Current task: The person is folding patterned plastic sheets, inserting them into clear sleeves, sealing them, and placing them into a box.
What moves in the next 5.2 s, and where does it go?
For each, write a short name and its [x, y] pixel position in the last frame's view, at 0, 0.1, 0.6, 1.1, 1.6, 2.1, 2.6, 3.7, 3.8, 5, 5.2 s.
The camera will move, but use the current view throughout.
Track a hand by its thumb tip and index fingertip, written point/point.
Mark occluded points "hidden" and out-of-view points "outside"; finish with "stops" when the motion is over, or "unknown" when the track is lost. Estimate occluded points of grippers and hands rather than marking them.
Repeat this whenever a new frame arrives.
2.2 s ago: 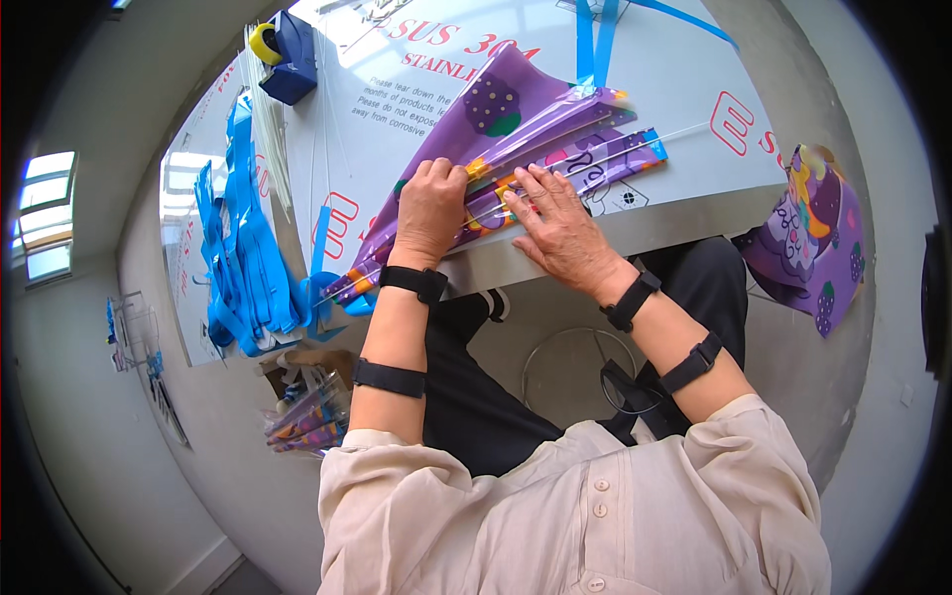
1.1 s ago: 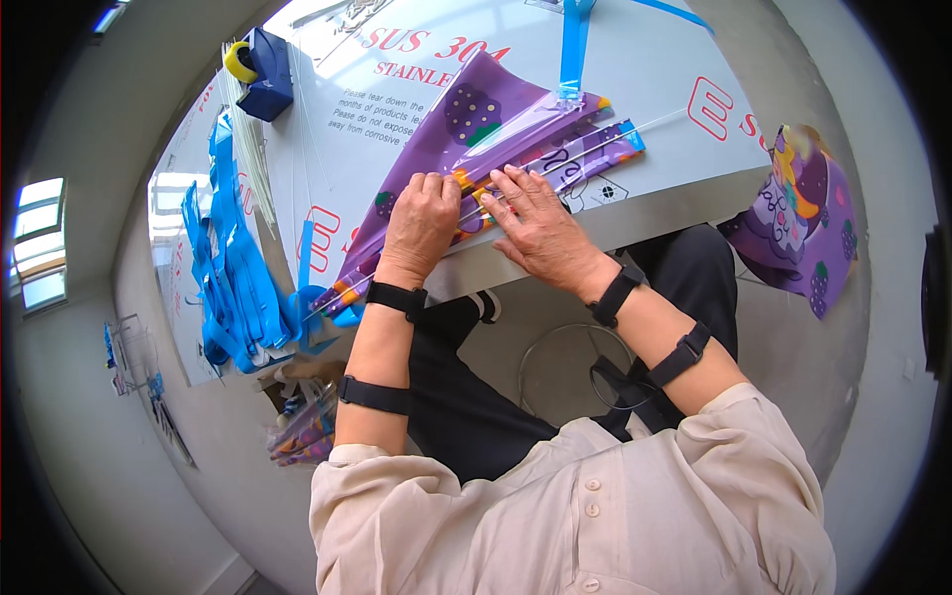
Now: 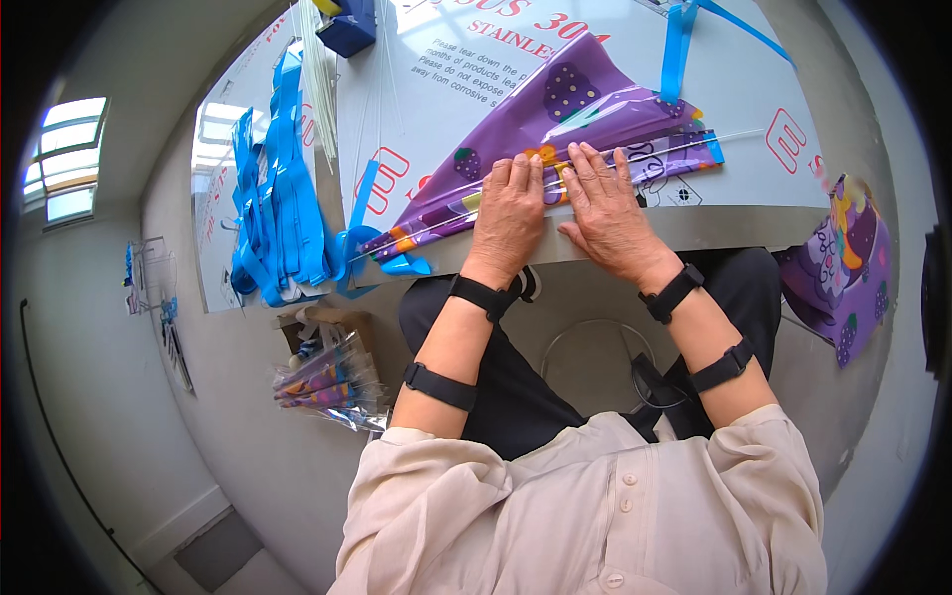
purple patterned plastic sheet: [547, 149] [549, 148] [558, 138] [573, 132] [549, 140] stops
blue plastic ribbon: [678, 37] [678, 37] [678, 37] [678, 37] [678, 37] [678, 37] [690, 35] [525, 155] [517, 161] [501, 171] [627, 110]
left hand: [530, 194]/[536, 156] [530, 192]/[538, 155] [556, 117]/[533, 78] [586, 82]/[558, 40] [631, 74]/[614, 37] [635, 16]/outside [697, 27]/[686, 12] [396, 216]/[400, 199] [381, 225]/[384, 208] [637, 124]/[624, 95] [613, 125]/[630, 90]
right hand: [564, 225]/[568, 171] [564, 226]/[569, 171] [562, 231]/[567, 174] [561, 220]/[569, 158] [566, 208]/[578, 158] [551, 207]/[565, 159] [562, 205]/[572, 154] [573, 198]/[583, 157] [574, 198]/[583, 156] [581, 199]/[587, 151] [574, 201]/[581, 151]

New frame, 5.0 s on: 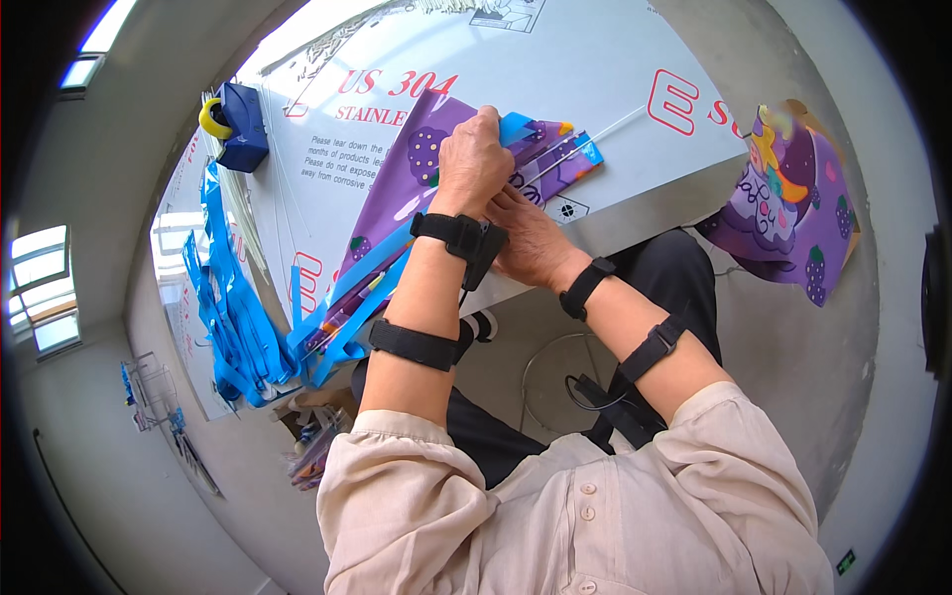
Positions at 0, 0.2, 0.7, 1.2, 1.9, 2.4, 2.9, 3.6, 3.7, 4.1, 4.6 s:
blue plastic ribbon: [390, 250] [486, 147] [444, 192] [422, 226] [431, 232] [427, 239] [425, 232] [432, 212] [431, 214] [422, 223] [411, 231]
left hand: [508, 151]/[489, 127] [481, 165]/[488, 122] [442, 221]/[436, 188] [386, 223]/[393, 214] [396, 256]/[396, 245] [422, 267]/[404, 255] [398, 266]/[394, 267] [383, 252]/[378, 250] [383, 252]/[379, 249] [384, 270]/[376, 264] [363, 277]/[356, 280]

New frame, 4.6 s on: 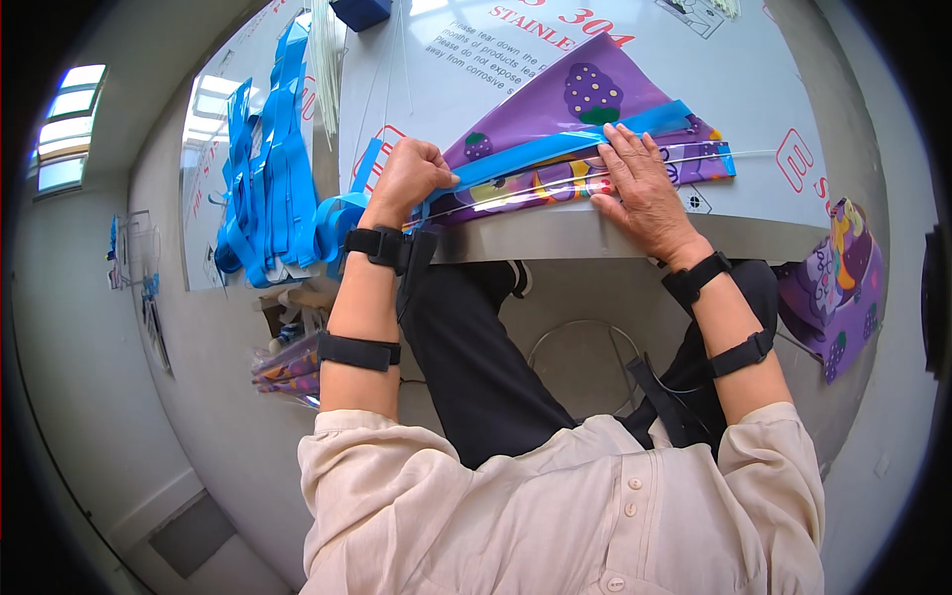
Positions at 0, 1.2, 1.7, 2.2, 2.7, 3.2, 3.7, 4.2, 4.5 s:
blue plastic ribbon: [528, 153] [524, 154] [532, 152] [538, 149] [577, 140] [582, 137] [622, 133] [573, 141] [601, 126]
left hand: [457, 178]/[446, 178] [425, 191]/[422, 176] [389, 186]/[382, 188] [667, 118]/[650, 118] [469, 169]/[470, 165] [476, 169]/[464, 167] [476, 172]/[464, 170] [477, 171]/[466, 170] [468, 173]/[459, 173]
right hand: [600, 194]/[603, 141] [487, 230]/[488, 165] [476, 234]/[478, 172] [479, 231]/[485, 178] [475, 231]/[483, 178] [535, 194]/[526, 176] [550, 147]/[529, 112] [625, 138]/[604, 114] [535, 148]/[506, 122]

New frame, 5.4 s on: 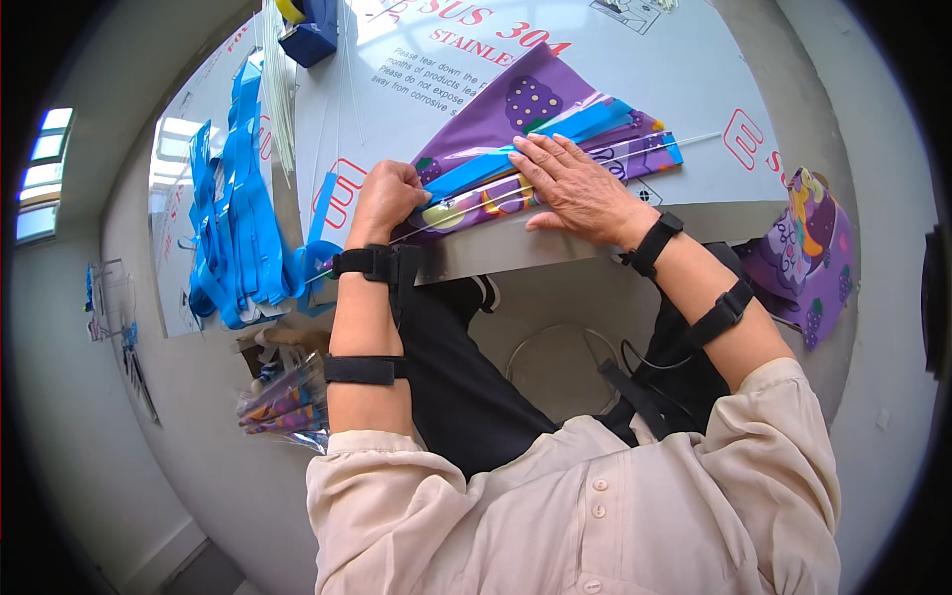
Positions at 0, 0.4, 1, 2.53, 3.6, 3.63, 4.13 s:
purple patterned plastic sheet: [503, 152] [513, 147] [515, 151] [508, 153] [512, 131] stops
left hand: [425, 196]/[414, 196] [425, 197]/[414, 196] [425, 199]/[414, 194] [443, 218]/[444, 193] [424, 175]/[420, 169] stops
right hand: [527, 216]/[516, 155] [563, 109]/[561, 88] [572, 120]/[567, 119] [588, 163]/[567, 144] [603, 113]/[603, 110] [601, 112]/[602, 109] [589, 100]/[597, 98]

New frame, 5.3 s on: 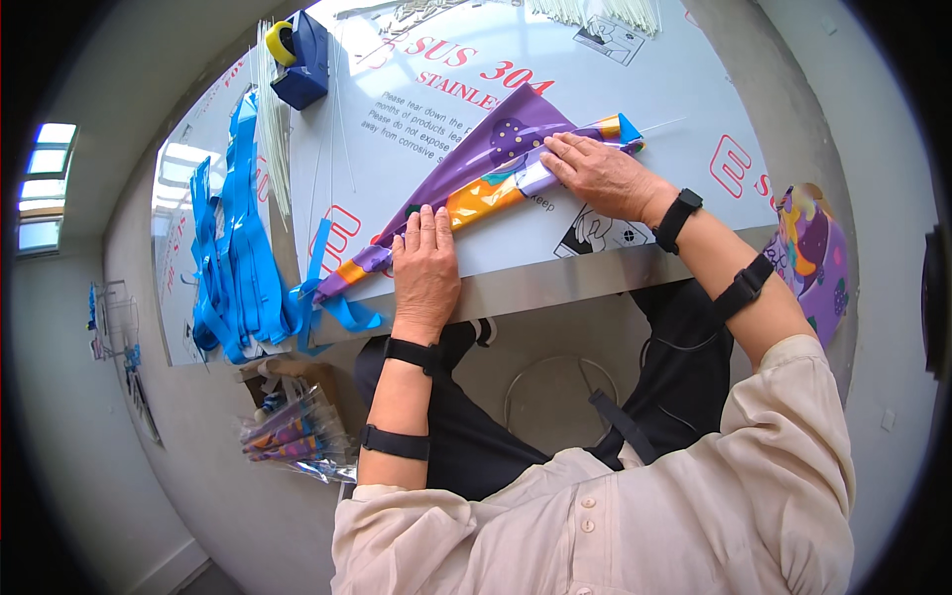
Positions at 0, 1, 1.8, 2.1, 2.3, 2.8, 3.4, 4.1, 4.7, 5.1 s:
purple patterned plastic sheet: [483, 178] [475, 166] [478, 167] [458, 157] [457, 154] [456, 154] [478, 196] [359, 158] [331, 145] [340, 146]
left hand: [446, 243]/[440, 207] [405, 209]/[400, 208] [426, 215]/[422, 194] [406, 185]/[404, 177] [403, 178]/[402, 173] [402, 178]/[399, 176] [398, 206]/[393, 194] [440, 208]/[438, 202] [384, 201]/[386, 190] [391, 210]/[396, 197]
right hand: [571, 175]/[549, 153] [575, 140]/[567, 125] [548, 139]/[546, 134] [533, 112]/[516, 97] [527, 107]/[508, 95] [533, 126]/[515, 108] [620, 171]/[619, 147] [453, 229]/[460, 227] outside outside

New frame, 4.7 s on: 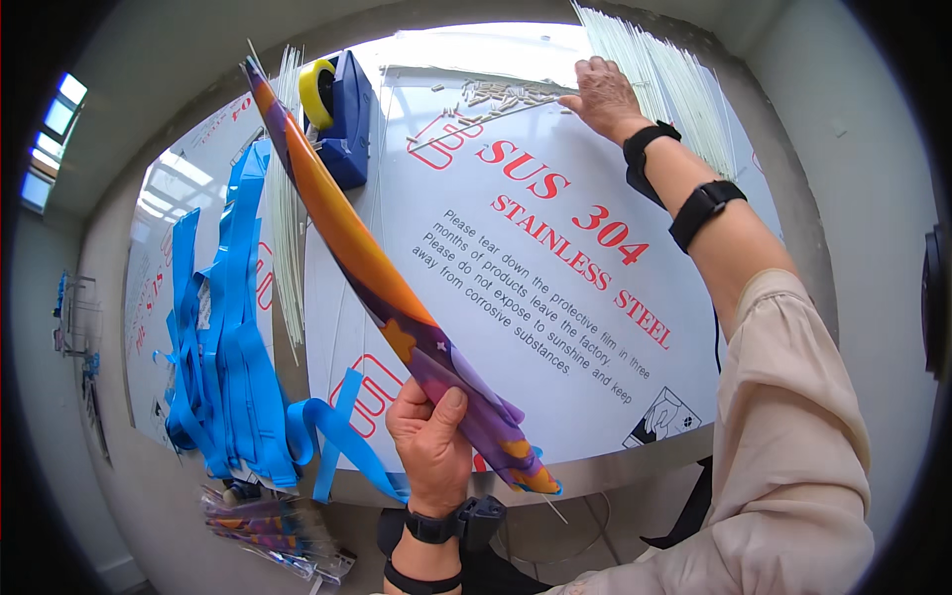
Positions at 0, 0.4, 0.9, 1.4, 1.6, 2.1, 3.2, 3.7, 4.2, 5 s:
purple patterned plastic sheet: [379, 290] [386, 287] [417, 282] [447, 271] [433, 288] [449, 465] [478, 543] [510, 566] [512, 569] [527, 564]
clear plastic sleeve: hidden [518, 74] [594, 77] [652, 72] [716, 175] [725, 348] [710, 380] stops
left hand: [456, 393]/[455, 374] [460, 401]/[461, 377] [479, 387]/[482, 369] [489, 367]/[492, 351] [476, 374]/[479, 357] [447, 568]/[446, 546] outside outside outside outside
right hand: [566, 98]/[580, 75] [579, 69]/[577, 69] [663, 87]/[660, 90] [697, 54]/[691, 55] [774, 218]/[771, 223] [795, 344]/[794, 345] [646, 444]/[665, 417] [659, 440]/[664, 424] stops

